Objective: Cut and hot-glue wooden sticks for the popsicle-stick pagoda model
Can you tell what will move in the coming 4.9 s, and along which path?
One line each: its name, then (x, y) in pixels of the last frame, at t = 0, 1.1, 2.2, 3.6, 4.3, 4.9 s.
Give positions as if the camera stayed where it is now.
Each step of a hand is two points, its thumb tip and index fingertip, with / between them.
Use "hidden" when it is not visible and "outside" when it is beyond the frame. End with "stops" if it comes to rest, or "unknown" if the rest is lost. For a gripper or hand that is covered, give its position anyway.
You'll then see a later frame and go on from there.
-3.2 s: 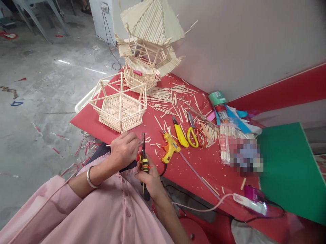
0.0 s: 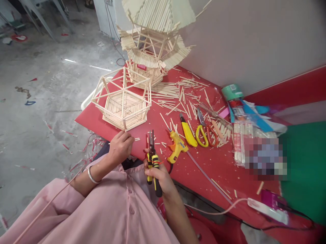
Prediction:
yellow and black snips: (153, 159) (153, 159) (149, 164) (150, 166) (149, 160) (154, 156)
short wooden stick: (125, 127) (126, 128) (144, 142) (142, 138) (133, 138) (125, 127)
left hand: (133, 139)/(135, 142) (133, 139)/(134, 143) (142, 140)/(145, 143) (140, 138)/(141, 140) (131, 137)/(133, 139) (132, 138)/(135, 140)
right hand: (147, 171)/(147, 149) (147, 172)/(146, 149) (143, 176)/(143, 154) (142, 179)/(142, 159) (152, 173)/(143, 159) (156, 168)/(148, 154)

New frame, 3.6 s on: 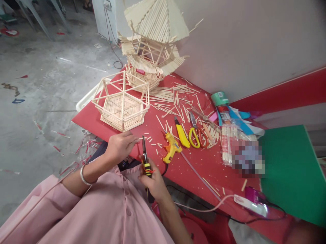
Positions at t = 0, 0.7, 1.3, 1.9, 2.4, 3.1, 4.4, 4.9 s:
yellow and black snips: (147, 165) (147, 160) (151, 156) (151, 156) (151, 157) (151, 157) (145, 164) (144, 165)
short wooden stick: (140, 139) (130, 139) (123, 128) (123, 128) (123, 128) (123, 128) (140, 144) (138, 144)
left hand: (138, 138)/(139, 141) (129, 137)/(131, 140) (130, 138)/(132, 141) (131, 139)/(133, 143) (131, 139)/(133, 143) (131, 139)/(133, 142) (138, 143)/(141, 146) (137, 144)/(137, 148)
right hand: (140, 178)/(139, 159) (149, 172)/(140, 159) (152, 167)/(145, 154) (153, 167)/(145, 154) (152, 167)/(145, 154) (152, 166)/(144, 155) (140, 176)/(140, 154) (140, 176)/(140, 155)

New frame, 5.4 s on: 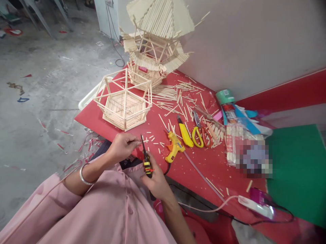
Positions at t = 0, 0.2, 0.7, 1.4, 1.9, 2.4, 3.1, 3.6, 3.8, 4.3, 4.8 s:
yellow and black snips: (147, 163) (147, 164) (148, 163) (144, 162) (144, 163) (144, 163) (147, 163) (153, 160) (154, 157) stops
short wooden stick: (141, 142) (140, 142) (141, 140) (140, 143) (140, 142) (139, 140) (138, 138) (126, 125) stops
left hand: (140, 142)/(138, 148) (139, 142)/(139, 148) (138, 138)/(139, 144) (136, 142)/(140, 147) (135, 141)/(140, 144) (135, 143)/(139, 147) (138, 137)/(138, 141) (131, 136)/(135, 138) (133, 136)/(134, 139) (133, 138)/(135, 141) (133, 139)/(135, 143)
right hand: (143, 176)/(142, 151) (141, 175)/(142, 151) (142, 176)/(142, 154) (137, 174)/(139, 152) (137, 176)/(138, 154) (138, 176)/(137, 154) (144, 181)/(137, 160) (145, 169)/(145, 154) (151, 165)/(149, 160) (151, 165)/(147, 150) (151, 165)/(147, 151)

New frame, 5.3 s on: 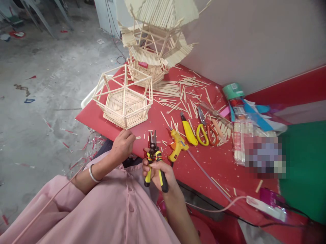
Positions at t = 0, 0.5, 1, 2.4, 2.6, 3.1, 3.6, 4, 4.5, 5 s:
yellow and black snips: (154, 155) (154, 155) (152, 159) (147, 162) (147, 162) (149, 162) (151, 161) (157, 154) stops
short wooden stick: (126, 126) (126, 126) hidden (140, 139) (140, 138) (140, 136) (127, 125) stops
left hand: (134, 137)/(135, 142) (134, 137)/(136, 143) (134, 136)/(137, 139) (140, 139)/(138, 147) (142, 139)/(138, 146) (141, 137)/(139, 143) (136, 136)/(138, 139) stops
right hand: (152, 165)/(148, 149) (152, 166)/(149, 150) (146, 171)/(145, 157) (141, 171)/(142, 150) (141, 171)/(143, 148) (143, 172)/(145, 149) (143, 174)/(145, 154) (157, 164)/(152, 148) (155, 163)/(150, 149) (154, 163)/(151, 147)

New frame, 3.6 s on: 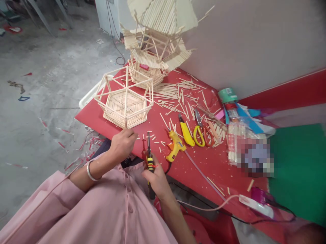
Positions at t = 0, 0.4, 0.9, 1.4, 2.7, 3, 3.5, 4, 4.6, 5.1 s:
yellow and black snips: (150, 161) (156, 154) (155, 152) (155, 152) (154, 153) (154, 153) (154, 153) (152, 156) (147, 160) (149, 159)
short wooden stick: (126, 125) (125, 125) (125, 124) (125, 125) (126, 126) (126, 126) (126, 126) (133, 131) (143, 138) (143, 139)
left hand: (135, 136)/(137, 139) (133, 135)/(132, 137) (133, 136)/(134, 138) (133, 137)/(134, 139) (133, 138)/(134, 139) (133, 138)/(134, 139) (133, 138)/(134, 140) (133, 137)/(136, 138) (141, 136)/(145, 139) (144, 137)/(144, 143)
right hand: (142, 173)/(144, 154) (156, 163)/(151, 148) (154, 162)/(149, 149) (153, 163)/(150, 147) (153, 165)/(149, 148) (153, 165)/(148, 149) (153, 165)/(148, 149) (148, 169)/(144, 152) (141, 168)/(145, 146) (143, 169)/(145, 147)

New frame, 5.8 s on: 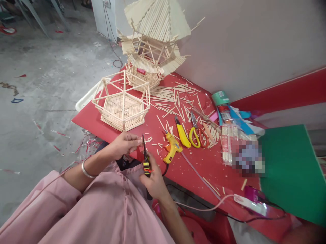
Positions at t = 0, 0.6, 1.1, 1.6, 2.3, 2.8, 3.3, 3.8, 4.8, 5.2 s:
yellow and black snips: (147, 164) (147, 163) (152, 155) (191, 164) (207, 152) stops
yellow hot glue gun: (173, 146) (173, 146) (173, 146) (173, 146) (173, 146) (174, 145) (173, 145) (188, 151) (137, 141) (134, 140)
short wooden stick: (142, 140) (141, 139) (144, 123) (146, 122) (146, 122) (146, 122) (146, 122) hidden hidden hidden
short wooden stick: hidden hidden hidden hidden hidden hidden hidden (139, 137) (115, 133) (114, 132)
left hand: (145, 140)/(138, 148) (140, 138)/(139, 145) (143, 132)/(146, 125) (138, 135)/(140, 136) (136, 140)/(136, 139) (131, 136)/(135, 136) (120, 133)/(123, 134) (136, 138)/(139, 140) (115, 131)/(115, 136) (115, 132)/(115, 136)
right hand: (142, 175)/(142, 152) (141, 177)/(140, 157) (152, 166)/(147, 149) (177, 165)/(187, 147) (198, 149)/(210, 145) (174, 150)/(175, 154) (170, 152)/(173, 156) (178, 159)/(175, 158) (130, 143)/(137, 150) (130, 141)/(137, 141)

